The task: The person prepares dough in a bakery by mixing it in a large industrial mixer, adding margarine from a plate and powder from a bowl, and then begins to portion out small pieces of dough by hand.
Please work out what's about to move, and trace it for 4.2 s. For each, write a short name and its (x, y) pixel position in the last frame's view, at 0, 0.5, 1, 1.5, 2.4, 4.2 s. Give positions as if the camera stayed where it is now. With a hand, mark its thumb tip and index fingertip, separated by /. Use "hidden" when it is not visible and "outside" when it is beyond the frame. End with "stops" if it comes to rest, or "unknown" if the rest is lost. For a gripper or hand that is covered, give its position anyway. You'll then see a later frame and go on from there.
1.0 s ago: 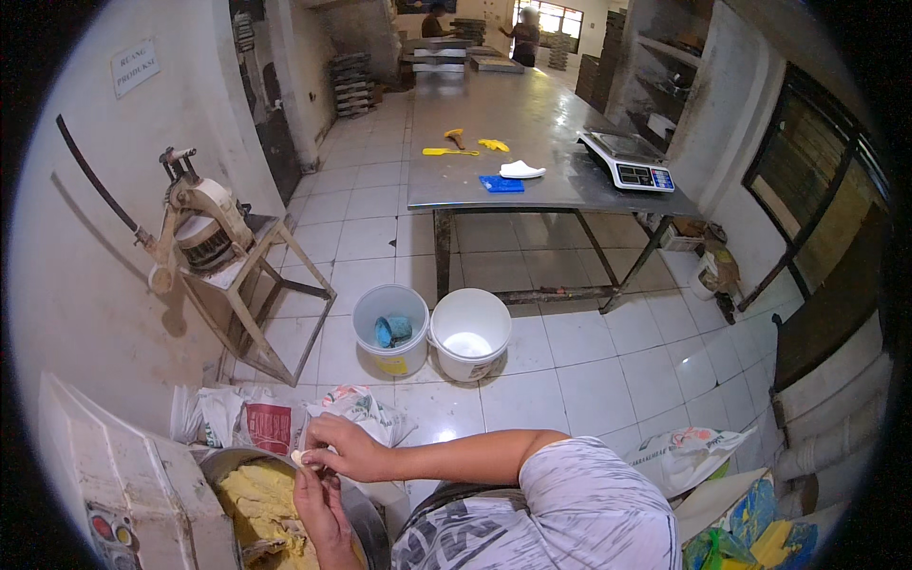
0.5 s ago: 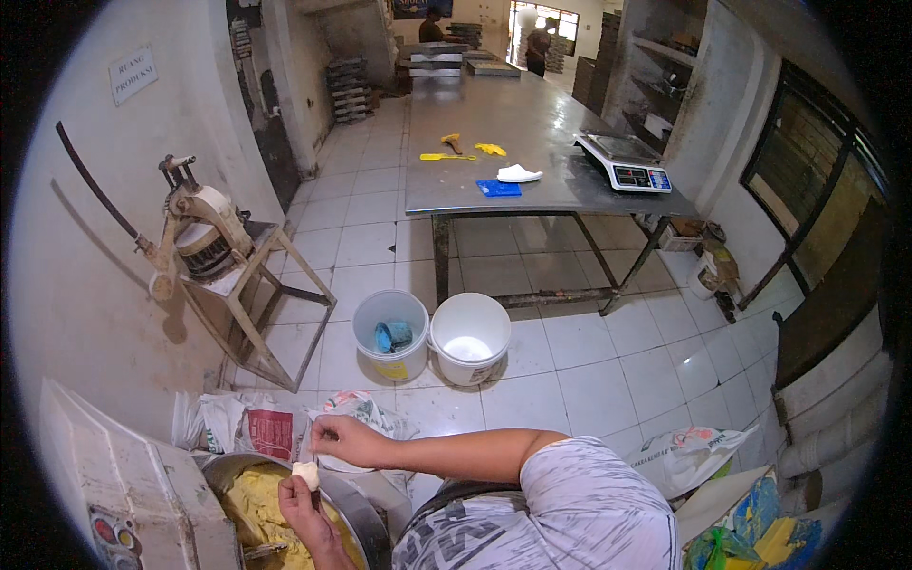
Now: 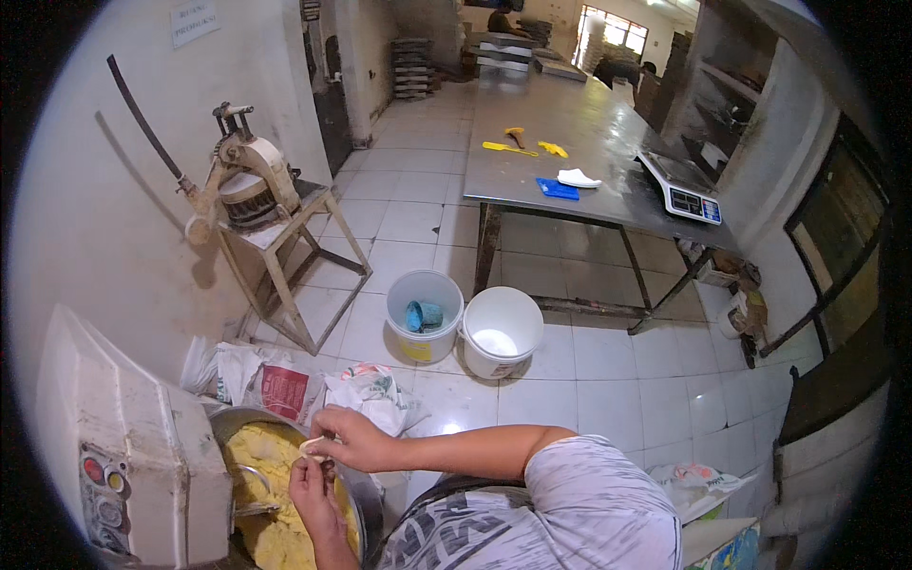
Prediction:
small piece of pale yellow dough: (312, 449) (306, 450) (303, 458) (308, 447) (304, 469) hidden
left hand: (308, 459)/(313, 455) (294, 459)/(300, 454) (288, 467)/(297, 467) (299, 467)/(307, 454) (299, 479)/(302, 475) (108, 453)/(69, 423)
right hand: (312, 446)/(321, 439) (307, 443)/(316, 441) (304, 430)/(308, 432) (307, 454)/(313, 444) (304, 472)/(310, 464) (305, 462)/(285, 437)

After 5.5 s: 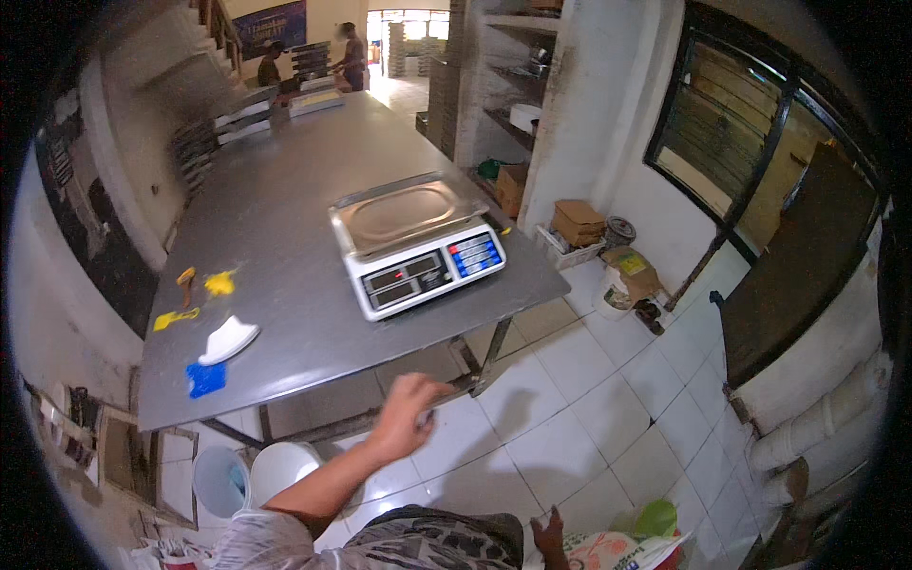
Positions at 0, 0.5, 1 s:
left hand: (428, 415)/(446, 386) (595, 301)/(595, 288) (575, 217)/(570, 208)
right hand: (533, 521)/(552, 507) (658, 384)/(657, 385) (673, 358)/(673, 356)

